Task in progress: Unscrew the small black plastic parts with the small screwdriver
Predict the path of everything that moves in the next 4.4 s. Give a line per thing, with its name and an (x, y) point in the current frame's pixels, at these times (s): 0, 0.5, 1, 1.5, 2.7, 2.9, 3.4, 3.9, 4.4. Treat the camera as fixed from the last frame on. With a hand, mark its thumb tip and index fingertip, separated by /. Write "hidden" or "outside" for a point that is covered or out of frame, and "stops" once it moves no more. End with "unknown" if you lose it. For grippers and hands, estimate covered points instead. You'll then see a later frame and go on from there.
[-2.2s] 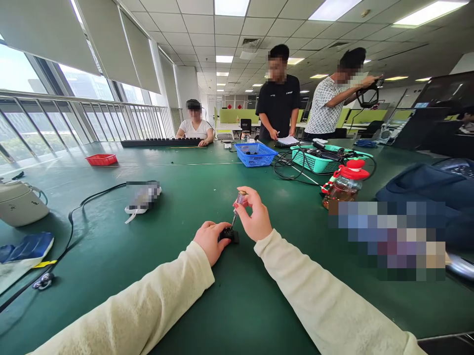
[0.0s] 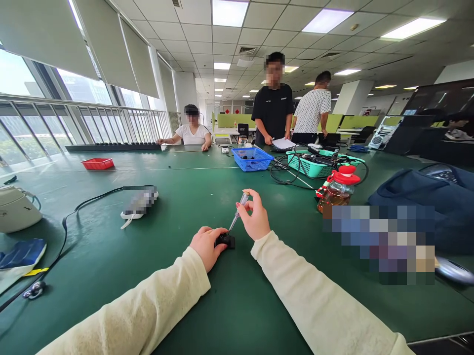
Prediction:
small clear-handled screwdriver: (238, 213) (233, 216) (242, 214) (239, 214) (236, 217) (232, 222) (236, 216) stops
right hand: (238, 204)/(242, 193) (234, 210)/(233, 197) (243, 202)/(249, 198) (239, 205)/(243, 195) (236, 210)/(238, 201) (231, 218)/(229, 207) (235, 211)/(234, 201) (238, 210)/(239, 199) (239, 209)/(240, 198)

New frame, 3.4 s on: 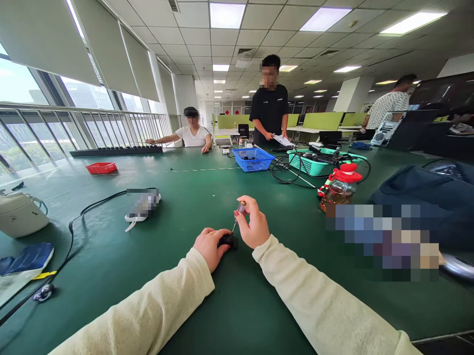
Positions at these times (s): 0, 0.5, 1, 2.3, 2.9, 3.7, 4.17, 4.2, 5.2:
right hand: (237, 212)/(236, 202) (240, 211)/(241, 200) (241, 210)/(242, 199) (244, 207)/(246, 197) (240, 208)/(241, 197) (246, 203)/(251, 200) (240, 207)/(243, 196) (239, 208)/(240, 197) (245, 202)/(249, 198)

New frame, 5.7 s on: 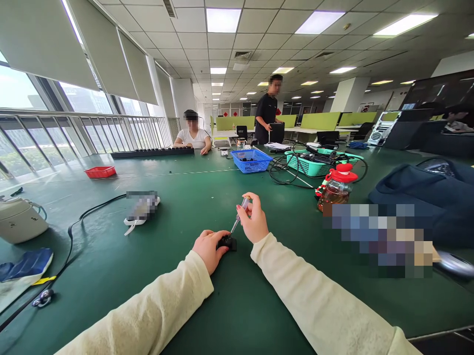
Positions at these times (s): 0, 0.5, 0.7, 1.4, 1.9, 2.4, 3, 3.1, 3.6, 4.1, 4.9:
right hand: (239, 206)/(243, 198) (241, 204)/(247, 199) (243, 204)/(249, 200) (239, 205)/(242, 196) (245, 204)/(252, 204) (238, 209)/(240, 199) (244, 206)/(251, 204) (244, 206)/(251, 205) (244, 208)/(253, 208) (245, 205)/(252, 203) (240, 208)/(243, 200)

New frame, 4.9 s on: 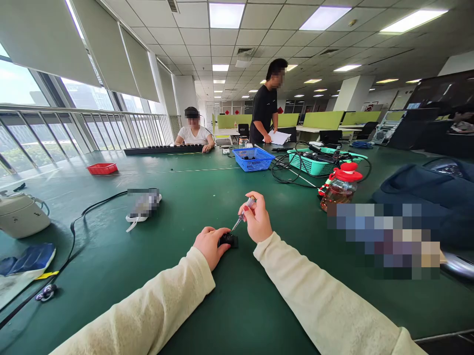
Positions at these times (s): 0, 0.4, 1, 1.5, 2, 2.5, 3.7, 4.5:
left hand: (225, 244)/(230, 231) (225, 244)/(230, 232) (226, 244)/(230, 232) (225, 245)/(230, 233) (225, 246)/(231, 232) (184, 217)/(180, 216) (163, 211)/(162, 210) (179, 190)/(165, 190)
right hand: (243, 206)/(246, 198) (242, 207)/(245, 197) (246, 203)/(253, 202) (242, 207)/(250, 206) (243, 204)/(250, 203) (250, 204)/(256, 202) stops

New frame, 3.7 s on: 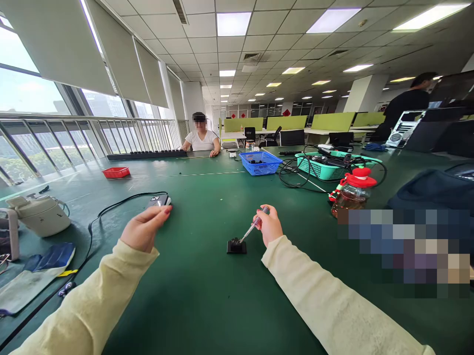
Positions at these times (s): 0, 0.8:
left hand: (174, 215)/(172, 214) (189, 196)/(177, 195)

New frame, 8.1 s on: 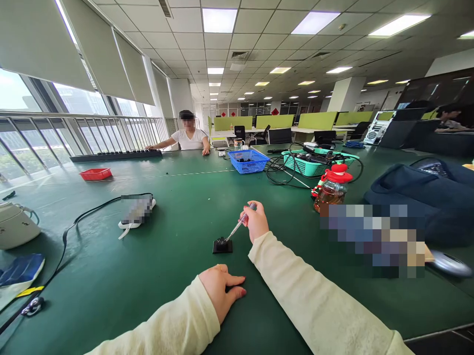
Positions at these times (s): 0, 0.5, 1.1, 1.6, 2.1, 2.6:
small clear-handled screwdriver: (241, 222) (240, 237) (264, 226) (257, 233) (257, 235) (274, 217)
left hand: (244, 290)/(247, 280) (234, 267)/(234, 265) (182, 228)/(175, 236) (197, 236)/(189, 243) (198, 238)/(191, 243) (146, 214)/(154, 208)
right hand: (244, 208)/(250, 205) (231, 225)/(231, 212) (251, 214)/(256, 218) (243, 222)/(248, 224) (241, 224)/(246, 227) (270, 201)/(264, 204)

